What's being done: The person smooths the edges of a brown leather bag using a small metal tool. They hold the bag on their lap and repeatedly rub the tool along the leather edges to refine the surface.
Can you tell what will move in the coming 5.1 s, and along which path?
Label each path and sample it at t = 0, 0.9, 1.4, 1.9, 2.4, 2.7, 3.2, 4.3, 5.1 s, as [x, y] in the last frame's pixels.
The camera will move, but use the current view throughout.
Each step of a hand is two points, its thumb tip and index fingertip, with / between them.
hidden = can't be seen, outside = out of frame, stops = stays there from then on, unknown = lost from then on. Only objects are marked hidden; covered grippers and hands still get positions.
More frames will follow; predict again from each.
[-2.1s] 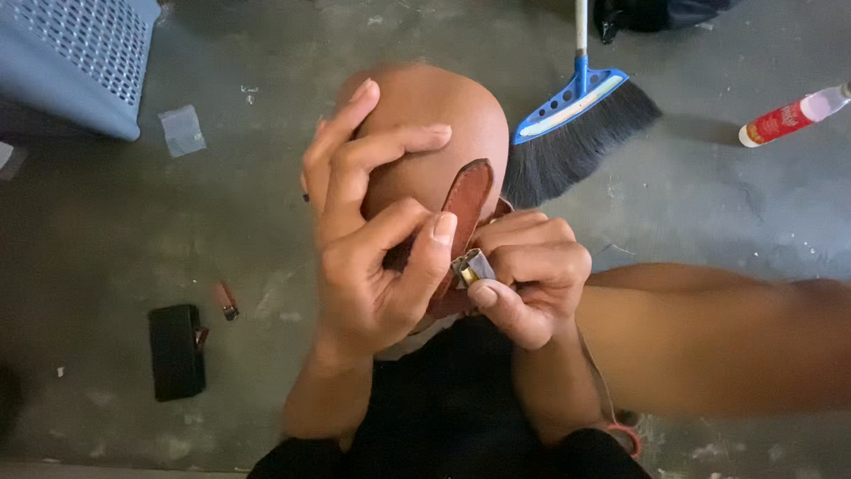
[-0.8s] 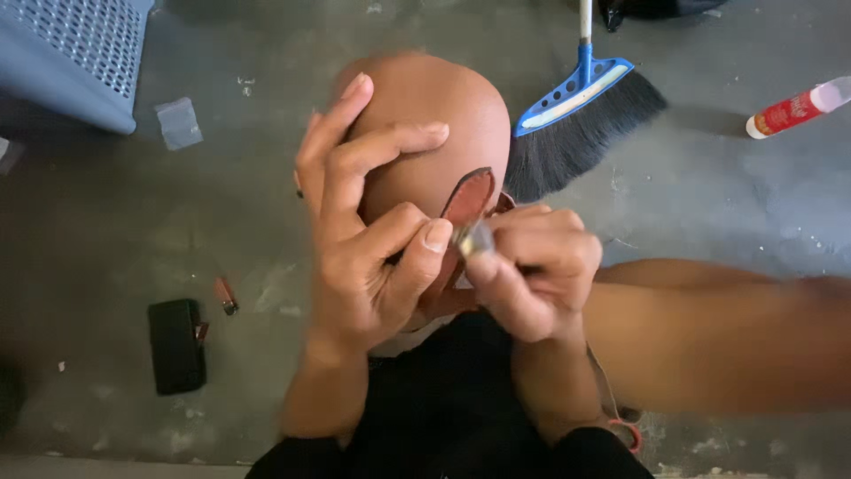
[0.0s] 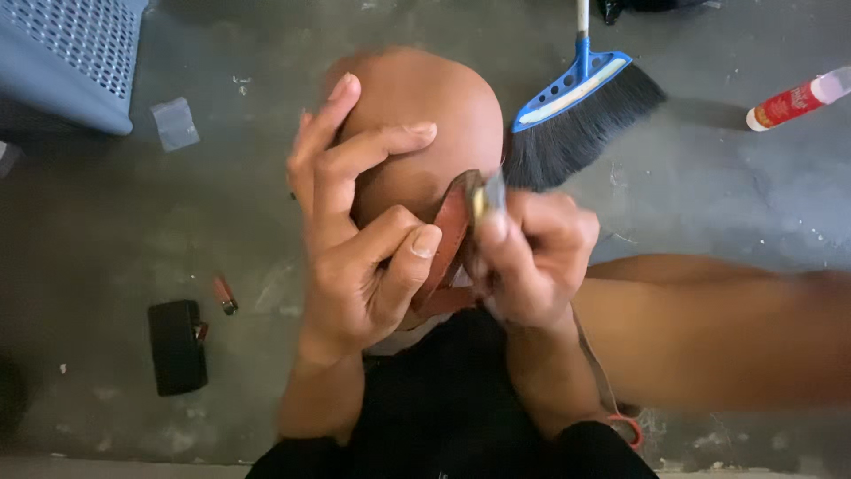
brown leather bag with strap: [449, 237] [448, 237] [450, 237] [450, 236] [453, 234] [450, 233] [449, 236] [402, 300] [437, 245]
small metal tool: [487, 200] [492, 213] [481, 212] [492, 198] [519, 174] [488, 258] [515, 188] [426, 277] [417, 296]
left hand: [417, 224]/[410, 261] [420, 223]/[426, 261] [424, 223]/[418, 267] [421, 228]/[419, 269] [420, 220]/[422, 263] [422, 221]/[419, 269] [417, 227]/[416, 267] [389, 237]/[381, 316] [397, 223]/[427, 267]
right hand: [488, 213]/[491, 275] [492, 231]/[487, 274] [480, 222]/[487, 279] [485, 215]/[483, 264] [521, 191]/[510, 251] [488, 280]/[504, 287] [518, 206]/[508, 255] [433, 296]/[459, 290] [419, 313]/[456, 310]

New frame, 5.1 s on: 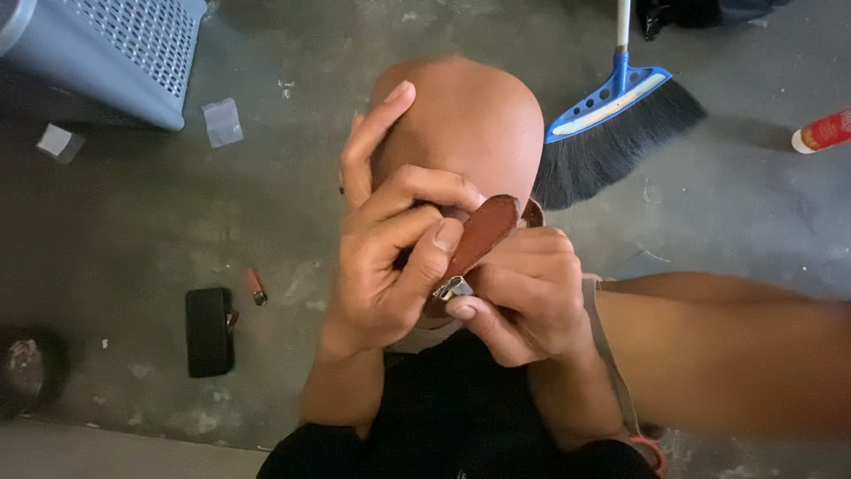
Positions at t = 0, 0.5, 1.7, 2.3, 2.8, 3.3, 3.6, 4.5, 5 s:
brown leather bag with strap: [479, 239] [487, 233] [495, 283] [568, 216] [549, 199] [512, 236] [532, 223] [507, 247] [529, 226]
small metal tool: [453, 289] [469, 271] [579, 198] [470, 281] [521, 234] [529, 213] [487, 270] [510, 226] [470, 280]
left hand: [443, 216]/[465, 261] [451, 216]/[470, 253] [428, 256]/[448, 255] [467, 201]/[474, 214] [502, 200]/[507, 242] [503, 204]/[484, 252] [503, 208]/[478, 250] [506, 215]/[480, 254] [498, 215]/[475, 255]
right hand: [456, 304]/[489, 306] [474, 285]/[504, 305] [590, 216]/[539, 251] [471, 295]/[487, 322] [525, 261]/[505, 294] [524, 252]/[521, 285] [510, 269]/[530, 291] [540, 244]/[511, 264] [495, 282]/[519, 295]

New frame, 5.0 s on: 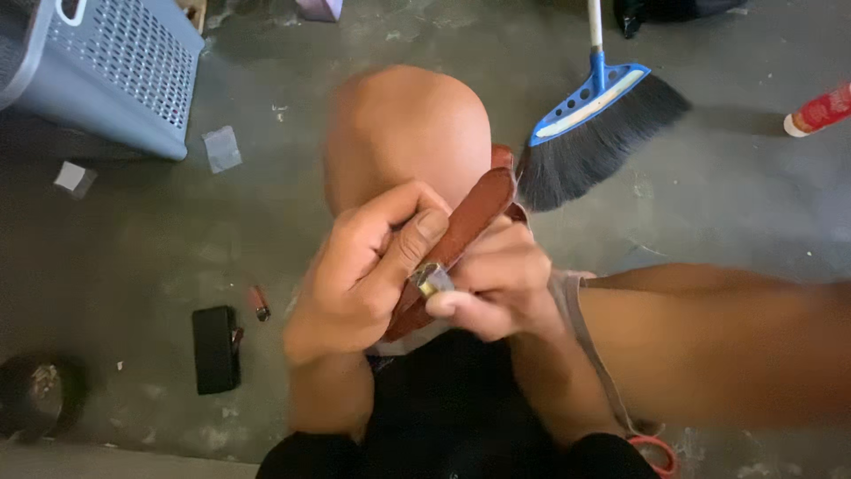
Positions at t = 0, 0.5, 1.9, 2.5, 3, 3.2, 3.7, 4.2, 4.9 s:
brown leather bag with strap: [469, 224] [469, 214] [465, 223] [456, 225] [495, 221] [492, 205] [491, 179] [492, 165] [487, 196]
small metal tool: [431, 281] [458, 249] [520, 208] [543, 252] [570, 185] [587, 188] [483, 219] [490, 196] [524, 226]
left hand: [437, 215]/[424, 255] [436, 208]/[426, 248] [434, 209]/[423, 252] [432, 214]/[427, 254] [485, 260]/[482, 184] [453, 238]/[469, 190] [440, 239]/[467, 189] [453, 244]/[464, 188] [459, 260]/[464, 194]
right hand: [450, 280]/[482, 293] [459, 256]/[477, 275] [513, 221]/[495, 264] [528, 267]/[494, 291] [572, 213]/[515, 238] [579, 210]/[514, 237] [495, 227]/[481, 269] [498, 215]/[492, 268] [529, 246]/[511, 290]

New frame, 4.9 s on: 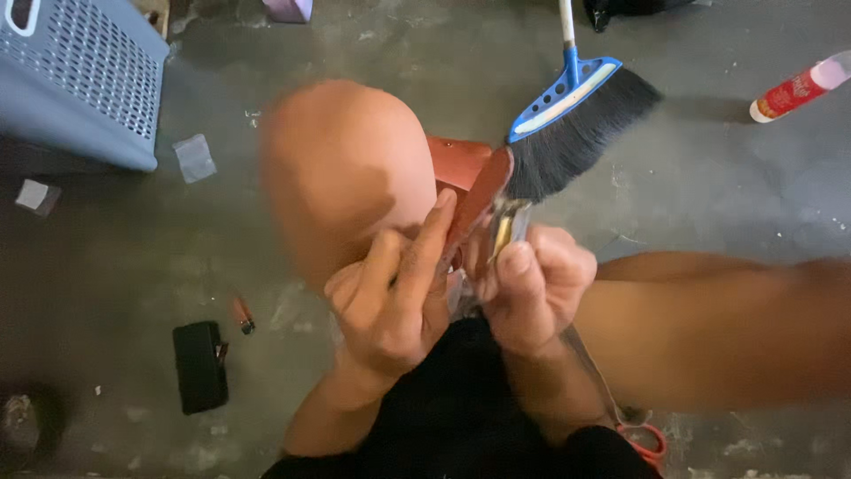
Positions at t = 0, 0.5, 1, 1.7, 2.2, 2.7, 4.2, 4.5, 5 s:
brown leather bag with strap: [468, 200] [461, 184] [459, 175] [456, 170] [459, 184] [470, 199] [484, 201] [483, 204] [479, 177]
small metal tool: [507, 228] [489, 206] [470, 215] [484, 181] [494, 184] [552, 190] [457, 147] [456, 142] [620, 101]
left hand: [443, 266]/[445, 197] [444, 259]/[449, 197] [442, 253]/[451, 200] [450, 254]/[454, 196] [452, 251]/[456, 199] [434, 259]/[456, 203] [442, 267]/[443, 202] [430, 269]/[436, 198] [325, 275]/[327, 218]
right hand: [512, 249]/[497, 292] [480, 229]/[486, 282] [483, 221]/[487, 281] [468, 224]/[484, 287] [479, 210]/[493, 276] [557, 213]/[533, 267] [445, 146]/[450, 173] [449, 144]/[456, 163] [619, 102]/[606, 155]

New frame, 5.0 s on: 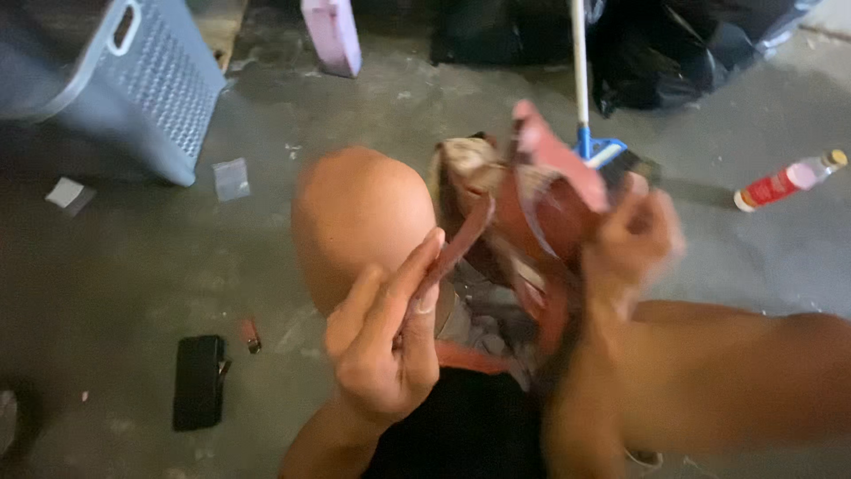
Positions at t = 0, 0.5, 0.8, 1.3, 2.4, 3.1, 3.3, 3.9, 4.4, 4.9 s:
brown leather bag with strap: [529, 226] [492, 360] [474, 369] [457, 362] [508, 379] [514, 367] [507, 375] [486, 370] [485, 366] [479, 376]
small metal tool: [638, 180] [600, 295] [490, 318] [458, 312] [500, 323] [495, 318] [463, 317] [476, 276] [495, 270] [461, 304]
left hand: [424, 286]/[430, 241] [257, 303]/[262, 238] [313, 256]/[319, 202] [325, 196]/[317, 135] [427, 250]/[436, 194] [462, 252]/[468, 266] [437, 239]/[451, 261] [462, 286]/[461, 305] [461, 293]/[463, 313] [459, 290]/[473, 310]
right hand: [638, 180]/[624, 222] [591, 319]/[610, 345] [489, 341]/[521, 360] [462, 332]/[503, 359] [497, 337]/[537, 365] [491, 333]/[529, 350] [466, 332]/[498, 351] [481, 286]/[499, 311] [488, 294]/[495, 319] [480, 304]/[486, 327]

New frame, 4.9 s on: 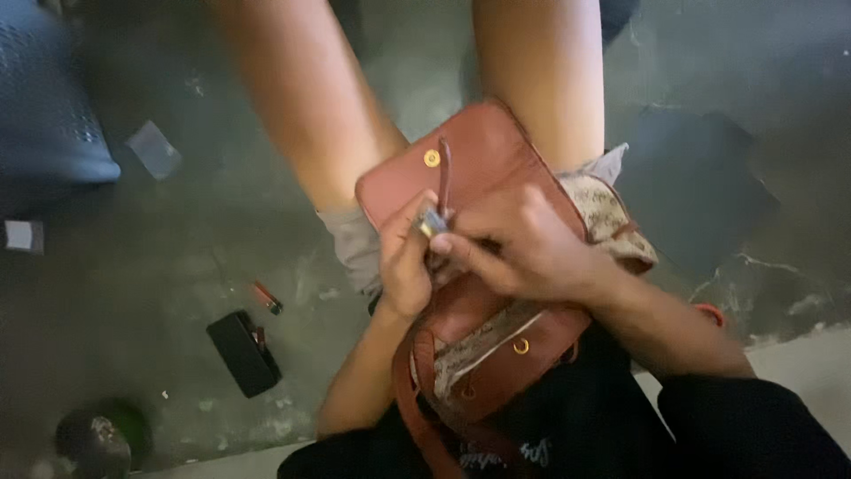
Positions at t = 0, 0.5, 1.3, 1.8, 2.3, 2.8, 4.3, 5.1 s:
brown leather bag with strap: [485, 293] [485, 277] [483, 277] [478, 273] [487, 282] [480, 289] [470, 289] [466, 284]
small metal tool: [431, 224] [459, 157] [458, 167] outside [407, 165] [402, 159] [393, 180] [471, 148]
left hand: [429, 199]/[455, 215] [429, 198]/[452, 225] [436, 192]/[458, 213] [384, 137]/[406, 179] [395, 101]/[415, 145] [392, 119]/[413, 169] [380, 137]/[401, 174] [368, 169]/[398, 195]
right hand: [454, 214]/[472, 240] [459, 207]/[473, 239] [450, 206]/[466, 238] [505, 23]/[521, 132] [421, 162]/[457, 203] [417, 159]/[451, 212] [405, 169]/[432, 211] [465, 160]/[462, 204]

